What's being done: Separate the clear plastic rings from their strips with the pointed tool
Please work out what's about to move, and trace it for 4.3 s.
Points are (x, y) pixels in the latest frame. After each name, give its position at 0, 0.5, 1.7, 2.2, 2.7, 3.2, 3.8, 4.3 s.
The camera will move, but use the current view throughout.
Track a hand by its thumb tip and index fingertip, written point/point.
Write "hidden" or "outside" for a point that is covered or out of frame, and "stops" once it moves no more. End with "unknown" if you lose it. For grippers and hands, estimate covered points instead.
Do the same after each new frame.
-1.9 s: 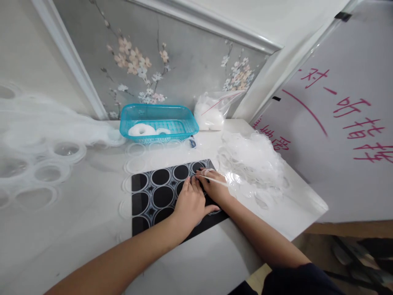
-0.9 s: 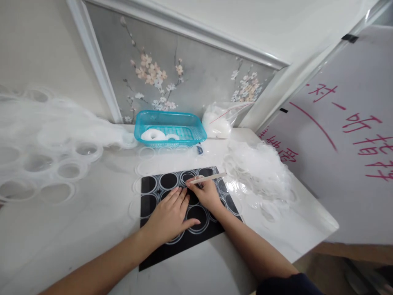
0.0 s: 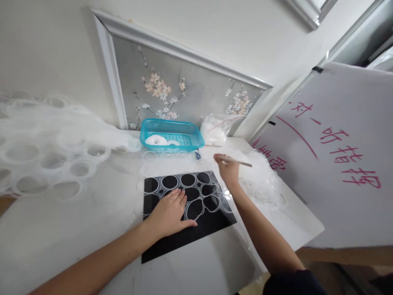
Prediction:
white pointed tool: (235, 161) (206, 181) (207, 184) (229, 150) (211, 173) (210, 173) (209, 173) (213, 189)
bunch of clear plastic rings: (224, 161) (201, 180) (201, 181) (219, 151) (203, 175) (204, 174) (203, 174) (201, 178)
left hand: (198, 224)/(188, 197) (196, 215)/(188, 193) (196, 214)/(191, 193) (194, 219)/(189, 194) (192, 204)/(188, 195) (192, 199)/(190, 190) (194, 203)/(191, 191) (193, 204)/(191, 192)
right hand: (216, 156)/(213, 157) (189, 183)/(188, 184) (189, 184)/(187, 185) (211, 154)/(207, 154) (193, 178)/(193, 179) (194, 180)/(192, 181) (194, 183)/(192, 183) (195, 185)/(190, 186)

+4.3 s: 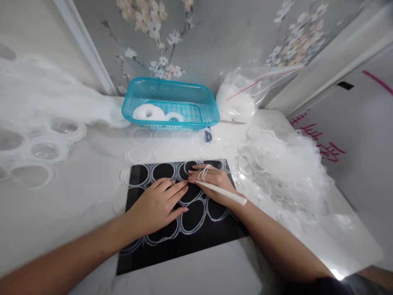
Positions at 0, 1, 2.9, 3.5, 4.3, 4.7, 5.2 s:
white pointed tool: (219, 191) (223, 164) (239, 148) (221, 166) (212, 161) (220, 156) (244, 148)
clear plastic sheet of rings: (173, 181) (183, 190) (174, 195) (174, 197) (177, 195) stops
bunch of clear plastic rings: (204, 172) (211, 168) (229, 149) (208, 170) (204, 171) (209, 167) (233, 150)
left hand: (188, 207)/(189, 189) (189, 177)/(184, 181) (182, 174)/(181, 176) (186, 178)/(183, 179) (185, 176)/(184, 181) (181, 174)/(181, 179) (177, 170)/(177, 175)
right hand: (194, 181)/(187, 182) (196, 174)/(192, 174) (226, 143)/(218, 144) (191, 177)/(189, 174) (187, 174)/(185, 177) (193, 169)/(193, 171) (228, 147)/(224, 147)

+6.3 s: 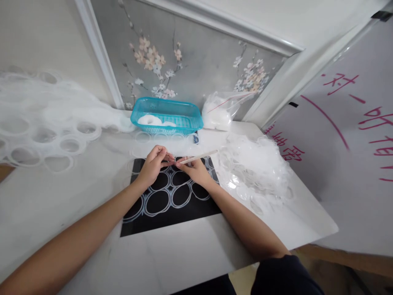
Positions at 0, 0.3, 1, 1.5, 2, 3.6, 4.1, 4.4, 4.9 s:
white pointed tool: (196, 158) (208, 149) (216, 143) (227, 157) (229, 161) (216, 170) (223, 168) (226, 168) (223, 169)
bunch of clear plastic rings: (187, 161) (198, 153) (203, 155) (207, 176) (212, 179) (190, 194) (190, 190) stops
left hand: (168, 149)/(165, 154) (162, 147)/(160, 152) (177, 153)/(176, 145) (196, 188)/(196, 166) (188, 183)/(188, 161) (159, 172)/(163, 156) (158, 173)/(161, 155) (151, 176)/(152, 157) (168, 179)/(172, 166)
right hand: (176, 165)/(175, 166) (192, 149)/(192, 151) (197, 147)/(197, 148) (207, 164)/(205, 166) (212, 162)/(207, 164) (193, 175)/(187, 178) (196, 172)/(191, 175) stops

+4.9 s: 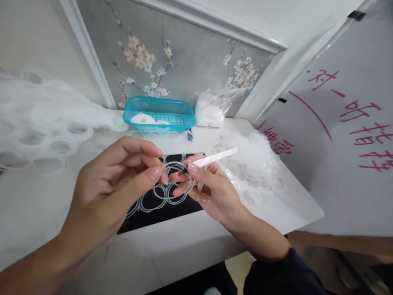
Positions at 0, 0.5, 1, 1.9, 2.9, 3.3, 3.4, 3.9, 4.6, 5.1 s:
white pointed tool: (211, 160) (207, 160) (207, 160) (207, 160) (202, 177) (203, 173) (199, 175) (172, 209) (153, 243) (159, 227)
bunch of clear plastic rings: (183, 180) (186, 183) (187, 183) (183, 176) (181, 186) (178, 181) (179, 182) (158, 217) (150, 253) (154, 241)
left hand: (159, 171)/(162, 158) (169, 178)/(177, 176) (170, 176)/(177, 174) (161, 166)/(164, 158) (164, 171)/(167, 172) (166, 180)/(173, 179) (166, 173)/(172, 167) (184, 190)/(193, 183) (187, 217)/(199, 204) (183, 253)/(199, 226)
right hand: (187, 163)/(183, 167) (182, 165)/(179, 170) (182, 165)/(179, 171) (189, 162)/(185, 164) (192, 187)/(187, 189) (175, 192)/(169, 193) (164, 199)/(160, 200) (143, 267)/(145, 257) (149, 289)/(157, 283) unknown

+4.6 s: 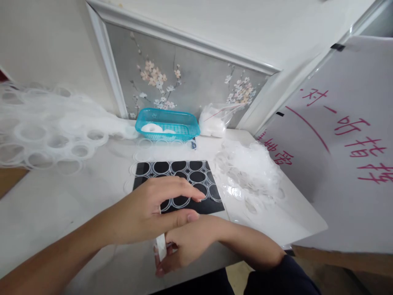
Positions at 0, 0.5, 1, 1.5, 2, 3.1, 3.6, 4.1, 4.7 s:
white pointed tool: (160, 239) (167, 224) (173, 210) (180, 163) (179, 167) (179, 170) (173, 190) (209, 138) (157, 162)
bunch of clear plastic rings: (157, 248) (162, 236) (167, 225) (171, 165) (171, 168) (171, 169) (168, 173) (195, 136) (151, 167)
left hand: (194, 210)/(204, 200) (189, 242)/(204, 221) (182, 203)/(191, 173) (164, 204)/(165, 188) (164, 205)/(161, 186) (163, 204)/(162, 186) (163, 204)/(162, 184) (162, 203)/(162, 185) (162, 205)/(158, 188)

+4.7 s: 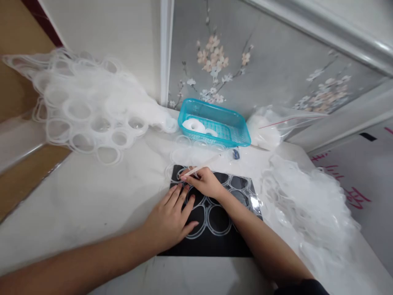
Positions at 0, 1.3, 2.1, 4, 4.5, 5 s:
white pointed tool: (200, 167) (197, 195) (261, 164) hidden (369, 181) (344, 145)
bunch of clear plastic rings: (192, 171) (189, 177) (221, 180) hidden (303, 182) (281, 151)
left hand: (197, 221)/(193, 196) (197, 218)/(193, 197) (195, 211)/(197, 203) unknown
right hand: (181, 176)/(178, 179) (184, 186)/(176, 186) (224, 167)/(217, 170) unknown

